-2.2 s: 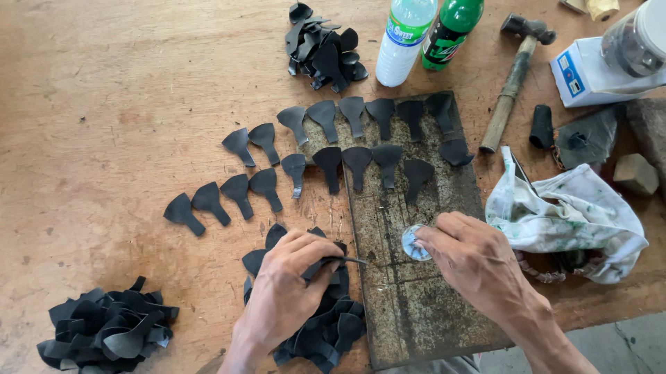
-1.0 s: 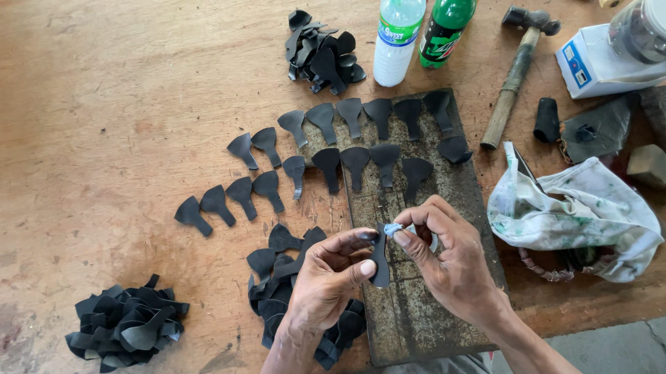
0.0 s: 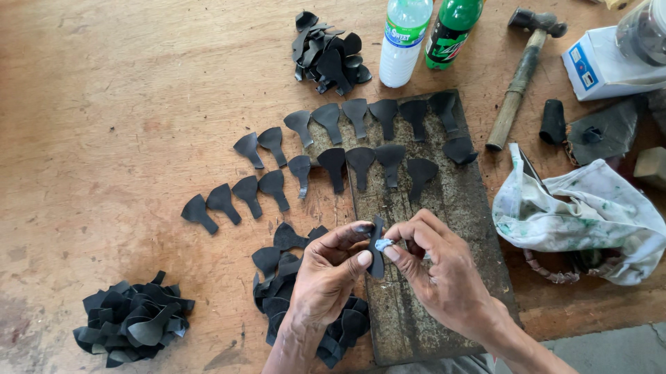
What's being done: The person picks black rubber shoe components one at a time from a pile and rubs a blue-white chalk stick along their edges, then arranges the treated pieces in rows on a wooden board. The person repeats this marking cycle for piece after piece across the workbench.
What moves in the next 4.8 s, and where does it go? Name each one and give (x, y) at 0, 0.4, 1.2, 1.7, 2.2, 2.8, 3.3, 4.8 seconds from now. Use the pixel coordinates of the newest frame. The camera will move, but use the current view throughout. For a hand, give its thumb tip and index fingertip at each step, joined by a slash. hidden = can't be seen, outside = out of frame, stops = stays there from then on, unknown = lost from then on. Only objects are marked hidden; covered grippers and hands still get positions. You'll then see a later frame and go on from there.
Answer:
blue-white chalk stick: (384, 244) (386, 247) (383, 267) (384, 268) (382, 249) (378, 248) (379, 243) (384, 233)
black fan-shaped rubber piece: (377, 250) (379, 251) (369, 240) (364, 249) (364, 244) (362, 234) (363, 232) (368, 241)
left hand: (367, 255)/(368, 228) (366, 256)/(368, 228) (361, 247)/(358, 219) (363, 250)/(358, 208) (360, 245)/(356, 221) (359, 236)/(352, 221) (357, 234)/(351, 221) (363, 238)/(361, 224)
right hand: (388, 252)/(389, 244) (391, 255)/(392, 246) (388, 274)/(389, 264) (390, 270)/(390, 265) (388, 258)/(389, 250) (381, 258)/(385, 249) (383, 252)/(387, 243) (388, 245)/(393, 233)

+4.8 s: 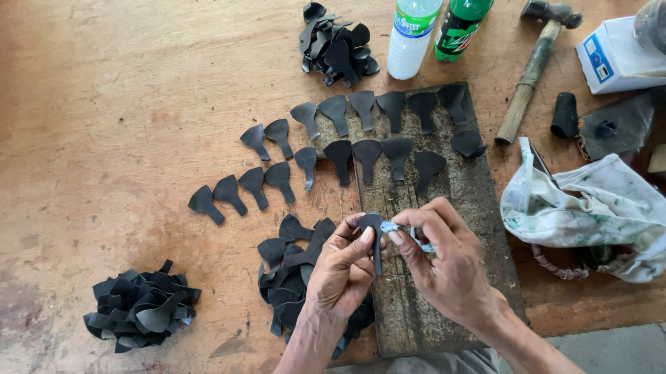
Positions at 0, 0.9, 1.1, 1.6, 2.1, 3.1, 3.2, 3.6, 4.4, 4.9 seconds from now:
blue-white chalk stick: (389, 226) (385, 254) (379, 264) (399, 256) (386, 270) (427, 237) (433, 236) (427, 240) (419, 227) (403, 241)
black fan-shaped rubber piece: (374, 235) (368, 232) (369, 228) (322, 209) (249, 154) (232, 150) stops
black fan-shaped rubber piece: hidden hidden hidden hidden hidden (331, 267) (330, 267) (337, 263) (388, 249) (392, 248)
left hand: (368, 232)/(367, 218) (364, 229)/(358, 216) (364, 227)/(359, 212) (325, 216)/(316, 196) (244, 154)/(235, 145) (333, 274)/(328, 242) (332, 274)/(324, 252) (354, 263)/(347, 251) (373, 253)/(379, 232) (379, 253)/(384, 230)
right hand: (393, 238)/(399, 227) (390, 266)/(392, 258) (381, 270)/(383, 260) (405, 265)/(406, 251) (394, 274)/(389, 262) (436, 247)/(431, 227) (446, 247)/(442, 230) (431, 242)/(432, 234) (419, 235)/(421, 228) (409, 246)/(408, 239)

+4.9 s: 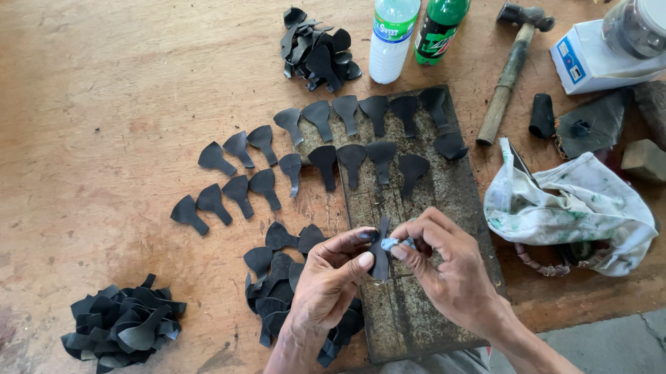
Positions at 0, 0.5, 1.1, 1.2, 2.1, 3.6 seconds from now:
blue-white chalk stick: (390, 244) (390, 237) (397, 237) (395, 233) (385, 256) (382, 259)
black fan-shaped rubber piece: (380, 251) (380, 251) (377, 250) (378, 250) (368, 241) (358, 250)
left hand: (367, 257)/(371, 234) (367, 256)/(371, 234) (364, 255)/(370, 232) (365, 255)/(370, 234) (357, 246)/(359, 224) (360, 250)/(357, 214)
right hand: (396, 249)/(395, 241) (393, 248)/(396, 237) (398, 247)/(400, 242) (398, 242)/(400, 236) (388, 265)/(389, 259) (388, 266)/(391, 260)

